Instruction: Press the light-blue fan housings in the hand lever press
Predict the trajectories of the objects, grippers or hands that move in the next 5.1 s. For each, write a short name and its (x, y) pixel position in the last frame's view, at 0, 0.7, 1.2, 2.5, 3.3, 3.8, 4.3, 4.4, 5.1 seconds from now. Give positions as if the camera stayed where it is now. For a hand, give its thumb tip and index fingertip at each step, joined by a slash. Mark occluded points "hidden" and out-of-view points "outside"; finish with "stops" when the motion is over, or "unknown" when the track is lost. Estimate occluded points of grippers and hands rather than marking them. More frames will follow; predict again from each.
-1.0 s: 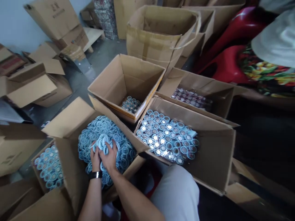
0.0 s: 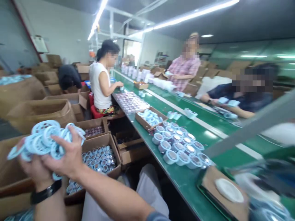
bunch of light-blue plastic rings: (45, 139) (154, 106) (154, 108) (150, 112) (151, 113) (153, 116) stops
right hand: (40, 159)/(49, 136) (154, 106)/(156, 106) unknown

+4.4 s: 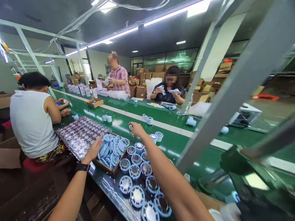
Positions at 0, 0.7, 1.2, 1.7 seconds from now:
left hand: (102, 139)/(104, 135) (97, 142)/(101, 137) (89, 155)/(86, 147) (95, 152)/(93, 143)
right hand: (127, 128)/(129, 126) (140, 124)/(143, 122) (138, 122)/(139, 120) (123, 122)/(124, 120)

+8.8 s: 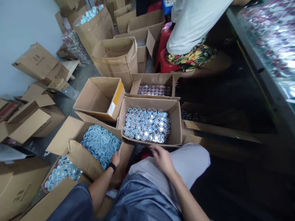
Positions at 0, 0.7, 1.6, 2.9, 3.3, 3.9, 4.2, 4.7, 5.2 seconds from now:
left hand: (123, 153)/(121, 152) (118, 151)/(118, 153) (151, 140)/(151, 134) unknown
right hand: (155, 152)/(151, 149) (125, 149)/(126, 144) unknown

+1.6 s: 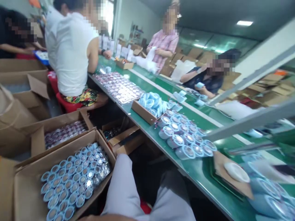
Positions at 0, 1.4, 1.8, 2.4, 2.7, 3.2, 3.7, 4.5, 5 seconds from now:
light-blue fan housing: hidden hidden hidden outside (225, 177) (214, 132) (194, 115) hidden hidden
light-blue fan housing: hidden hidden hidden outside (232, 197) hidden hidden (234, 183) (265, 218)
left hand: (91, 198)/(87, 191) (200, 163)/(206, 163) (197, 163)/(202, 163) (194, 163)/(201, 163) (196, 162)/(205, 161) (204, 135)/(223, 120) (189, 119)/(201, 109) (176, 98)/(172, 98) (218, 176)/(217, 176)

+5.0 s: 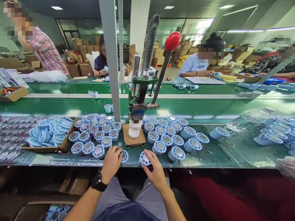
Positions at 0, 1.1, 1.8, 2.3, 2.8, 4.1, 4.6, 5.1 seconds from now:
light-blue fan housing: (146, 159) (128, 155) (125, 133) (132, 130) (133, 132) (217, 146) stops
light-blue plastic grille ring: (123, 157) (128, 153) (125, 131) hidden hidden hidden hidden hidden
left hand: (122, 155)/(125, 152) (128, 158)/(124, 141) (129, 137)/(124, 128) (139, 135)/(131, 121) (138, 137)/(127, 122) (78, 123)/(80, 121) (114, 156)/(122, 147) (122, 160)/(123, 147)
right hand: (144, 163)/(143, 151) (130, 159)/(136, 144) (179, 53)/(184, 23) (168, 49)/(146, 70) (190, 81)/(186, 72) (218, 140)/(225, 141) unknown

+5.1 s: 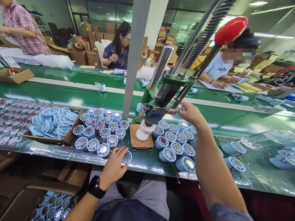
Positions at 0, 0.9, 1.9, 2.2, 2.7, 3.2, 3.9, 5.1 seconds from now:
light-blue plastic grille ring: (126, 157) (117, 165) (133, 157) (137, 131) hidden hidden hidden hidden
light-blue fan housing: (181, 107) (141, 159) (134, 159) (138, 134) (144, 134) (143, 137) (180, 159) hidden
left hand: (126, 162)/(129, 149) (120, 167)/(116, 153) (133, 165)/(133, 150) (141, 138)/(138, 127) (147, 139)/(141, 121) (120, 129)/(120, 118) (77, 109)/(73, 110) (126, 163)/(127, 151)
right hand: (174, 110)/(175, 106) (137, 162)/(141, 149) (139, 167)/(135, 150) (236, 32)/(247, 7) (241, 168)/(237, 158) unknown

